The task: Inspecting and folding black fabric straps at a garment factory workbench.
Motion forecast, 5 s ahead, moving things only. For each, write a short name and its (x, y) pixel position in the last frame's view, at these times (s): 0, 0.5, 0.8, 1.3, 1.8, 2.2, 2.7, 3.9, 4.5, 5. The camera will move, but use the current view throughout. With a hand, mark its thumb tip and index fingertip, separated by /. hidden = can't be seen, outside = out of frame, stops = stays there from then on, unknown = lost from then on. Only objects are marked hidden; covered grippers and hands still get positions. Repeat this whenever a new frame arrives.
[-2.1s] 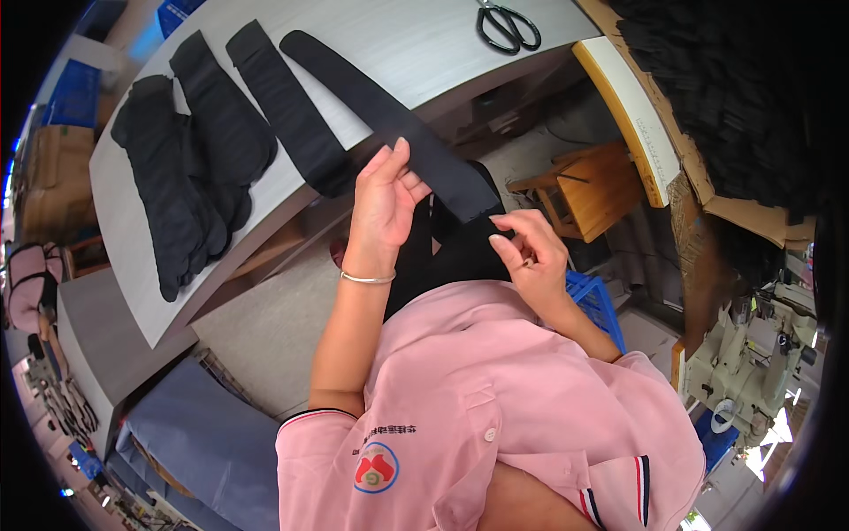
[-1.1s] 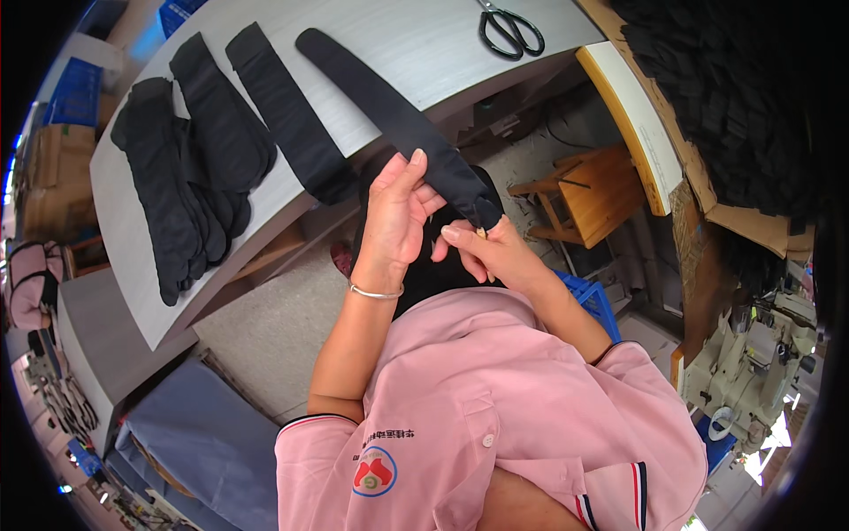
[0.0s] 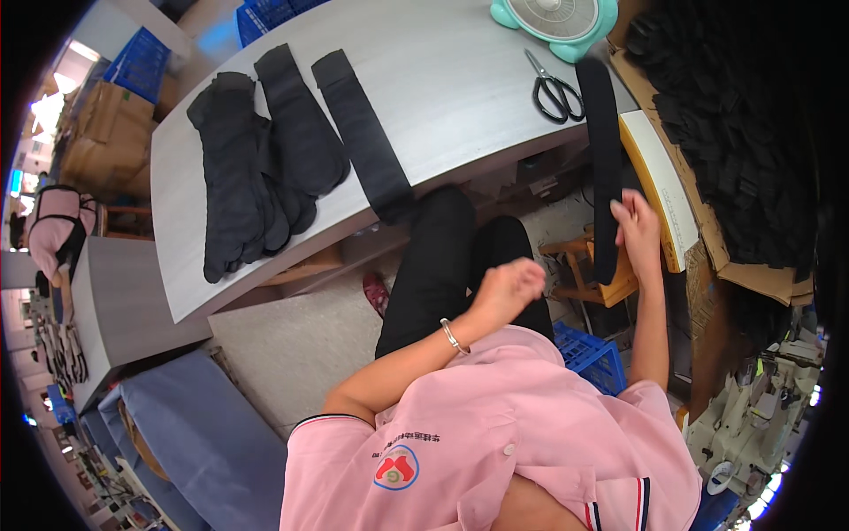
stiff black fabric strap: (605, 166) (590, 359) hidden hidden hidden hidden hidden hidden hidden hidden
black fabric sleeve: (365, 135) (365, 135) (365, 135) (365, 135) (365, 135) (365, 135) (365, 135) (365, 135) (379, 108) (385, 110)
long gray insert strip: hidden hidden hidden hidden hidden hidden (800, 155) (486, 181) (524, 197) (523, 199)
left hand: (539, 285)/(541, 277) (387, 143)/(376, 121) (404, 124)/(391, 102) (407, 147)/(390, 118) (402, 144)/(385, 119) (401, 143)/(383, 119) (402, 145)/(384, 121) (526, 221)/(528, 211) (412, 190)/(410, 171) (413, 177)/(412, 166)
right hand: (615, 205)/(616, 206) (569, 392)/(576, 391) (568, 257)/(565, 247) (476, 87)/(477, 83) (746, 150)/(750, 146) (773, 160)/(778, 151) (786, 179)/(796, 169) (465, 131)/(468, 105) (447, 143)/(455, 131) (461, 151)/(461, 141)

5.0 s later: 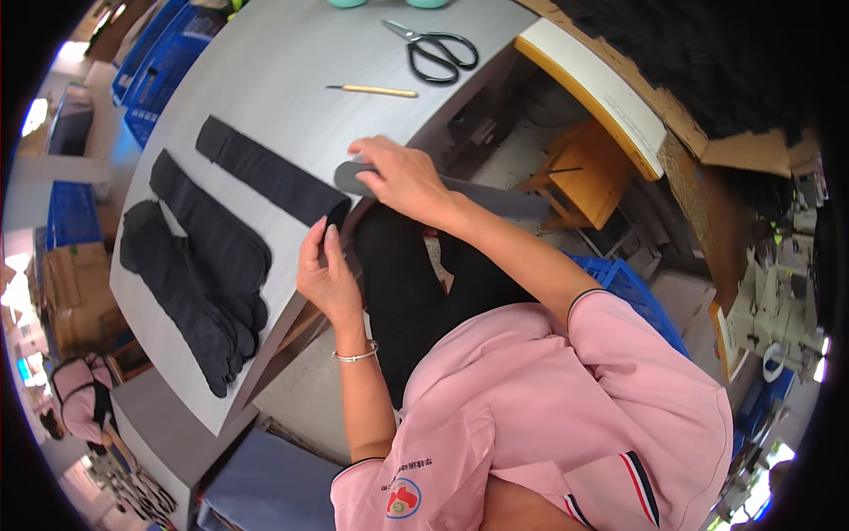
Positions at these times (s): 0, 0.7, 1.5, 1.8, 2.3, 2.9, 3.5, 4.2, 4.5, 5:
black fabric sleeve: (273, 174) (280, 170) (286, 185) (284, 189) (289, 187) (291, 196) (295, 196) (299, 204) stops
long gray insert strip: (451, 191) (369, 222) (373, 252) (362, 257) (368, 261) (375, 259) (394, 264) (402, 276) (409, 270) (460, 263)
left hand: (330, 231)/(324, 219) (321, 229)/(324, 216) (337, 256)/(331, 239) (335, 262)/(329, 246) (329, 262)/(327, 248) (347, 263)/(354, 255) (358, 257)/(362, 255) (358, 260)/(362, 262) (368, 263)/(368, 265) (383, 264)/(382, 267)
right hand: (362, 177)/(358, 166) (362, 218)/(344, 190) (350, 248)/(335, 219) (341, 248)/(330, 218) (343, 252)/(345, 237) (356, 268)/(355, 237) (372, 265)/(377, 251) (376, 267)/(387, 258) (382, 253)/(398, 238) (399, 262)/(398, 250)

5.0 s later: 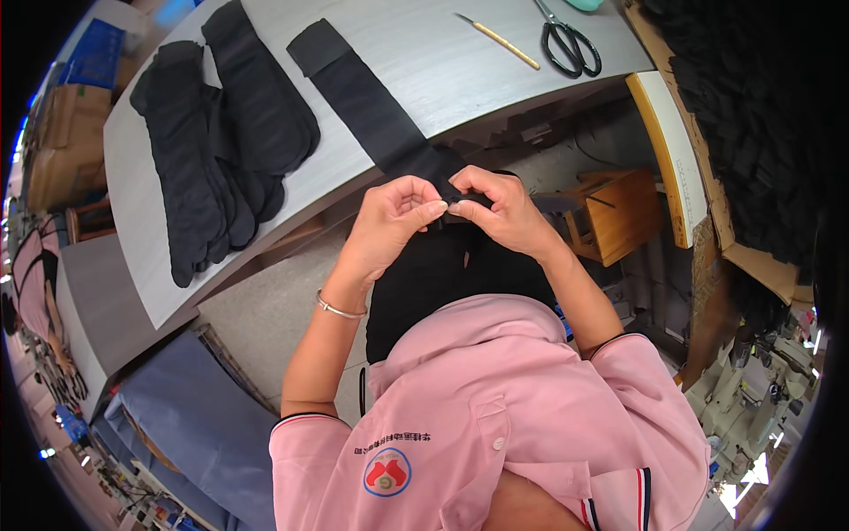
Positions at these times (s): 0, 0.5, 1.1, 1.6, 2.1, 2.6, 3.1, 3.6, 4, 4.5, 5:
black fabric sleeve: (373, 109) (368, 112) (386, 116) (390, 124) (385, 125) (391, 112) (383, 103) (383, 101) (388, 108) stops
long gray insert strip: (515, 236) (558, 249) (482, 217) (485, 225) (484, 229) (483, 233) (488, 230) (478, 219) stops
left hand: (442, 203)/(438, 205) (444, 195)/(437, 196) (439, 205)/(444, 207) (440, 191)/(456, 188) (477, 204)/(482, 196) (482, 186)/(493, 190) (463, 163)/(474, 181) (467, 162)/(478, 167) (458, 162)/(478, 165) (467, 164)/(486, 173) (466, 168)/(478, 166)
right hand: (455, 208)/(460, 195) (454, 192)/(458, 174) (463, 178)/(473, 176) (470, 196)/(481, 192) (480, 207)/(492, 182) (477, 190)/(485, 178) (474, 164)/(485, 167) (469, 170)/(477, 167) (467, 176)/(478, 156) (483, 223)/(474, 185) (492, 233)/(474, 193)

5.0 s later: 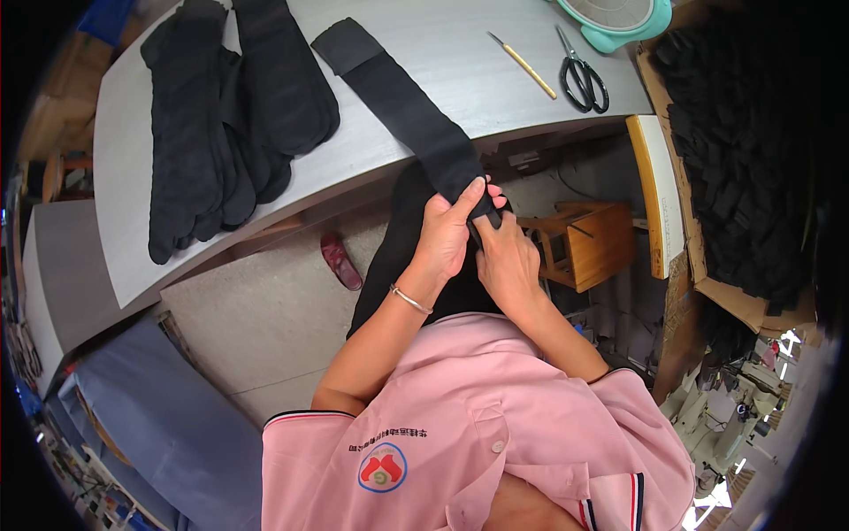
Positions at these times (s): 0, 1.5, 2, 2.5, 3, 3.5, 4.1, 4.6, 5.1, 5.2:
black fabric sleeve: (410, 113) (429, 106) (416, 124) (415, 113) (410, 117) (421, 114) (413, 115) (416, 112) (416, 110) (410, 121)
long gray insert strip: (479, 236) (486, 231) (486, 239) (478, 221) (489, 209) (488, 204) (488, 198) (509, 224) (528, 250) (535, 256)
left hand: (478, 179)/(487, 181) (470, 167)/(489, 174) (466, 161)/(483, 166) (457, 158)/(477, 166) (457, 157)/(478, 160) (459, 157)/(480, 168) (461, 156)/(479, 161) (460, 155)/(478, 166) (457, 153)/(476, 161) (446, 152)/(470, 157)
right hand: (488, 248)/(477, 206) (491, 240)/(479, 197) (498, 245)/(479, 201) (486, 227)/(471, 196) (489, 223)/(472, 188) (478, 216)/(474, 203) (488, 217)/(472, 181) (473, 207)/(466, 185) (470, 196)/(458, 168) (476, 211)/(464, 186)

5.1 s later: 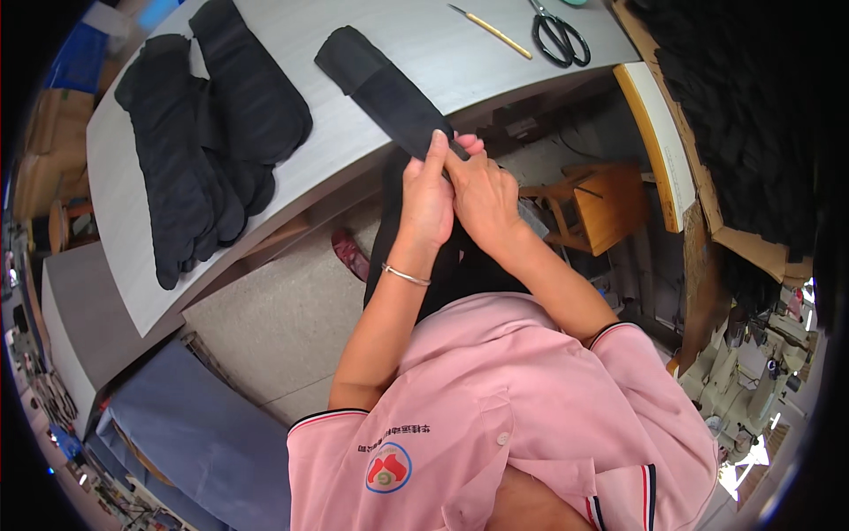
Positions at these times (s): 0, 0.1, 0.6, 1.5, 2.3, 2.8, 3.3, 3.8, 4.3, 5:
black fabric sleeve: (387, 96) (384, 108) (384, 118) (393, 102) (430, 110) (438, 122) (443, 127) (436, 129) (438, 134) (434, 156)
long gray insert strip: (528, 219) (536, 224) (520, 233) (515, 229) (478, 249) (484, 258) (480, 257) (473, 264) (467, 266) (464, 283)
left hand: (435, 131)/(458, 135) (423, 132)/(451, 133) (419, 135)/(444, 142) (435, 138)/(450, 141) (464, 156)/(472, 156) (475, 175)/(485, 181) (405, 160)/(486, 162) (468, 183)/(484, 190) (394, 170)/(476, 170) (462, 215)/(485, 223)
right hand: (459, 172)/(442, 146) (468, 187)/(451, 163) (453, 190)/(447, 176) (459, 194)/(449, 173) (430, 47)/(438, 53) (391, 46)/(398, 55) (397, 40)/(403, 49) (395, 44)/(410, 55) (394, 41)/(406, 51) (391, 37)/(415, 52)

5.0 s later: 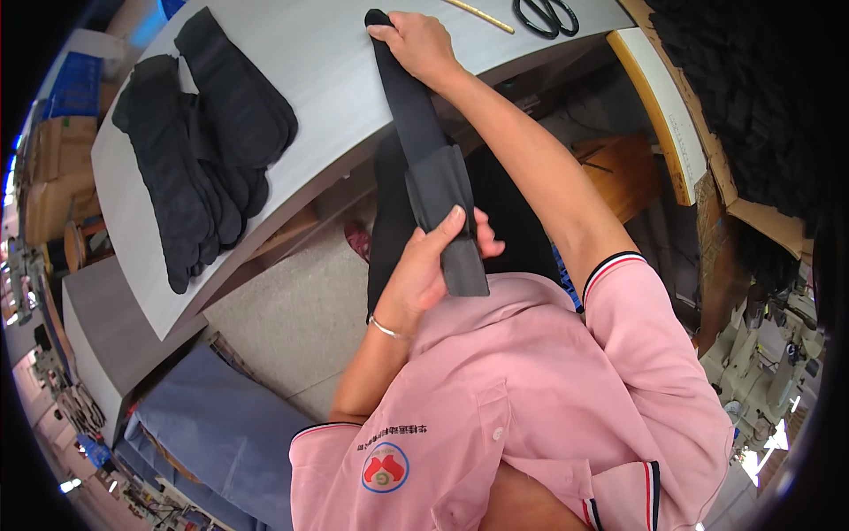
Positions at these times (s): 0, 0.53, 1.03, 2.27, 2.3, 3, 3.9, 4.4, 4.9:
black fabric sleeve: (423, 143) (419, 141) (398, 131) (367, 110) (370, 106) (400, 112) (405, 119) (408, 117) (369, 79)
long gray insert strip: (463, 269) (460, 268) (458, 251) (450, 213) (453, 213) hidden hidden hidden hidden
left hand: (453, 201)/(480, 207) (439, 164)/(463, 171) (448, 190)/(463, 179) (426, 147)/(441, 149) (429, 145)/(444, 147) (459, 185)/(482, 194) (415, 233)/(420, 222) (431, 232)/(438, 227) (410, 168)/(408, 163)
right hand: (370, 29)/(397, 41) (368, 33)/(383, 35) (384, 23)/(393, 33) (466, 138)/(461, 125) (458, 108)/(451, 98) (354, 44)/(383, 53) (365, 16)/(384, 23) (366, 19)/(388, 29) (400, 118)/(421, 140)

